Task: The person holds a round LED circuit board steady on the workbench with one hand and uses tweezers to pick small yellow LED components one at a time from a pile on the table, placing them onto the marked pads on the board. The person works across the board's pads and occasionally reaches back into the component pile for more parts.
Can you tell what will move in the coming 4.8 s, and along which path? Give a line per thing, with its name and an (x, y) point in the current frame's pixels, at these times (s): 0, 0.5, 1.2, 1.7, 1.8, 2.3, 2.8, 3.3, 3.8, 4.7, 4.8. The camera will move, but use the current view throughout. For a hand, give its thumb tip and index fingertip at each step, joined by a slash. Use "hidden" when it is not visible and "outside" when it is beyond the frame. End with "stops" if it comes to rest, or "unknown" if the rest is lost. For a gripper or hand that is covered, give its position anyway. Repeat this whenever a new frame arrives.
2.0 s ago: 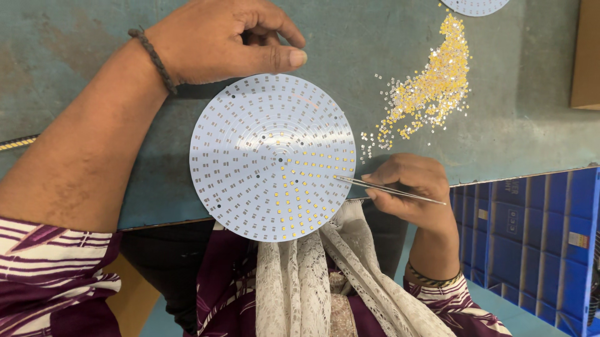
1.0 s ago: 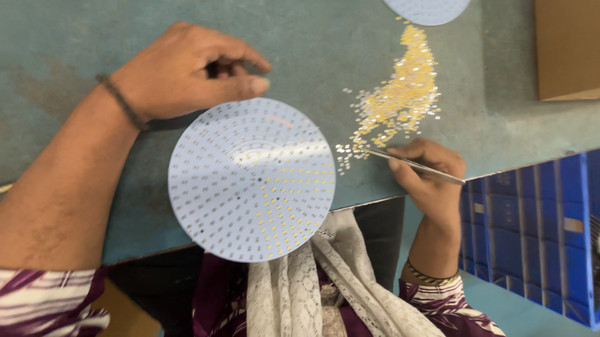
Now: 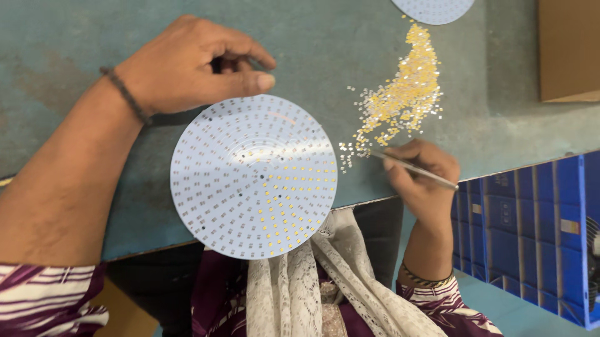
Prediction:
metal tweezers: (414, 169) (412, 169) (380, 199) (412, 166) (409, 157) (408, 158) (392, 184) (384, 208) (401, 168) (392, 164) (394, 166)
right hand: (385, 161)/(390, 155) (384, 159)/(392, 152) (356, 197)/(367, 193) (382, 161)/(388, 158) (386, 148)/(391, 143) (385, 147)/(391, 142) (367, 176)/(378, 176) (359, 205)/(371, 200) (380, 159)/(386, 154) (371, 159)/(377, 150) (372, 160)/(377, 152)

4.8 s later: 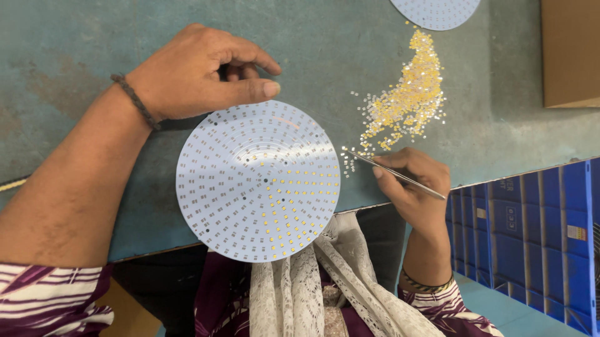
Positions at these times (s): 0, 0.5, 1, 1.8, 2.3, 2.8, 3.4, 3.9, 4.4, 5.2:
metal tweezers: (397, 175) (402, 169) (383, 196) (346, 231) (411, 185) (398, 200) (379, 227) (412, 187) (412, 183) (369, 221)
right hand: (376, 169)/(381, 161) (379, 162)/(385, 154) (357, 187)/(367, 183) (321, 219)/(338, 220) (390, 167)/(398, 169) (374, 184)/(385, 187) (352, 210)/(363, 209) (392, 173)/(401, 176) (394, 170)/(401, 167) (344, 217)/(357, 212)

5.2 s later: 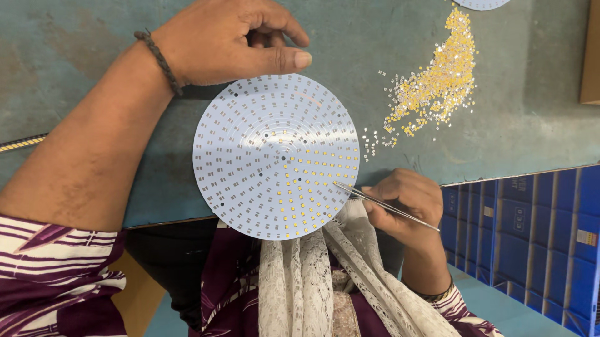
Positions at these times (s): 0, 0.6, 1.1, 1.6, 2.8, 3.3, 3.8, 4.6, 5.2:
metal tweezers: (387, 206) (443, 171) (438, 177) (434, 175) (397, 209) (434, 182) (429, 185) (431, 213) (429, 220)
round white circuit board partly filled with LEDs: (277, 156) (277, 156) (277, 156) (277, 156) (277, 156) (277, 156) (277, 156) (277, 156) (244, 145)
left hand: (304, 68)/(299, 44) (297, 70)/(297, 43) (298, 73)/(296, 44) (298, 73)/(297, 46) (300, 71)/(297, 45) (298, 72)/(296, 44) (298, 70)/(298, 43) (298, 71)/(296, 46) (212, 22)/(212, 45)
right hand: (361, 200)/(375, 197) (423, 159)/(430, 156) (416, 168)/(427, 164) (412, 166)/(422, 161) (373, 201)/(387, 200) (413, 173)/(424, 168) (406, 174)/(419, 176) (409, 209)/(411, 201) (426, 209)/(418, 221)

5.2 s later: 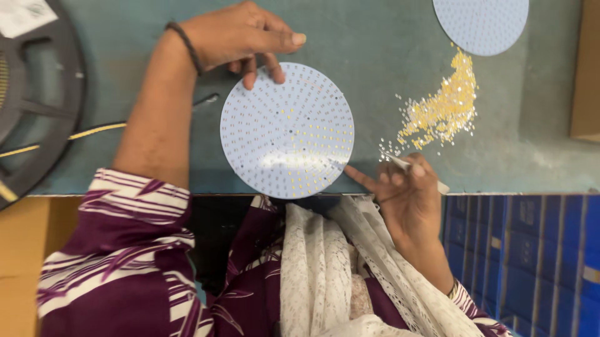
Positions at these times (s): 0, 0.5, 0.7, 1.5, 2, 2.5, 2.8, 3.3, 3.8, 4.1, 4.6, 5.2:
metal tweezers: (417, 173) (450, 171) (423, 212) (560, 147) (508, 182) (512, 98) (506, 107) (464, 159) (445, 134) (447, 143) (408, 145) (452, 152)
round white circuit board partly filled with LEDs: (287, 131) (341, 73) stops
small yellow LED chip: hidden hidden hidden hidden hidden hidden hidden hidden (412, 100) (408, 109) (370, 115) hidden
left hand: (297, 42)/(286, 56) outside (201, 5)/outside (230, 144)/(199, 94) outside outside outside (368, 2)/outside outside (372, 5)/outside (379, 7)/outside (383, 6)/outside
right hand: (416, 165)/(410, 175) (450, 165)/(444, 176) (420, 209)/(412, 205) (561, 134)/(550, 137) (489, 172)/(478, 168) (496, 92)/(491, 88) (495, 97)/(490, 99) (445, 148)/(448, 146) (432, 119)/(438, 118) (424, 127)/(433, 130) (389, 132)/(400, 135) (436, 138)/(446, 141)

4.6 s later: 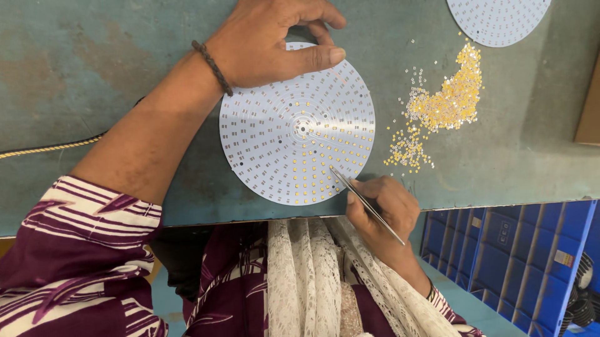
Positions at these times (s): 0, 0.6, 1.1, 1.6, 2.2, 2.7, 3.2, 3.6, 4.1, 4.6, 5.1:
metal tweezers: (367, 206) (415, 206) (411, 207) (409, 209) (369, 217) (412, 211) (409, 211) (385, 212) (395, 216) (418, 209) (387, 216)
left hand: (337, 62)/(333, 24) (338, 72)/(336, 38) (340, 73)/(337, 38) (333, 73)/(335, 38) (334, 70)/(334, 37) (333, 75)/(329, 43) (332, 78)/(330, 43) (334, 76)/(331, 44) (327, 80)/(328, 46) (329, 82)/(331, 49) (330, 81)/(326, 49)
right hand: (349, 190)/(361, 193) (400, 189)/(411, 192) (393, 191)/(407, 194) (392, 192)/(402, 198) (350, 202)/(364, 204) (398, 195)/(409, 201) (392, 196)/(407, 201) (365, 199)/(377, 199) (372, 198)/(384, 198) (401, 192)/(413, 197) (366, 205)/(379, 204)

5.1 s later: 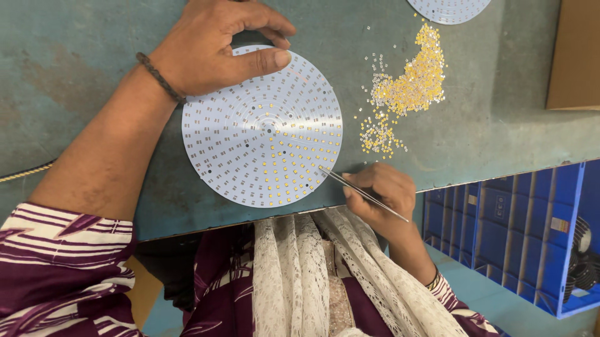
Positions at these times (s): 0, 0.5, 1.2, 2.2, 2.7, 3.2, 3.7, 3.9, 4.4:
metal tweezers: (365, 194) (394, 188) (397, 185) (370, 204) (370, 206) (398, 187) (378, 200) (356, 208) (389, 203)
small yellow LED chip: hidden hidden hidden hidden hidden (362, 152) (338, 166) (316, 175) hidden
left hand: (285, 65)/(279, 35) (283, 65)/(282, 34) (279, 66)/(282, 38) (285, 65)/(280, 34) (286, 65)/(281, 35) (279, 67)/(279, 38) (282, 66)/(281, 35) (288, 64)/(283, 33) (283, 58)/(277, 23)
right hand: (343, 186)/(355, 184) (375, 172)/(383, 174) (381, 169)/(389, 169) (349, 190)/(363, 194) (350, 190)/(363, 192) (382, 172)/(392, 175) (358, 183)/(369, 187) (336, 195)/(347, 195) (368, 195)/(368, 192)

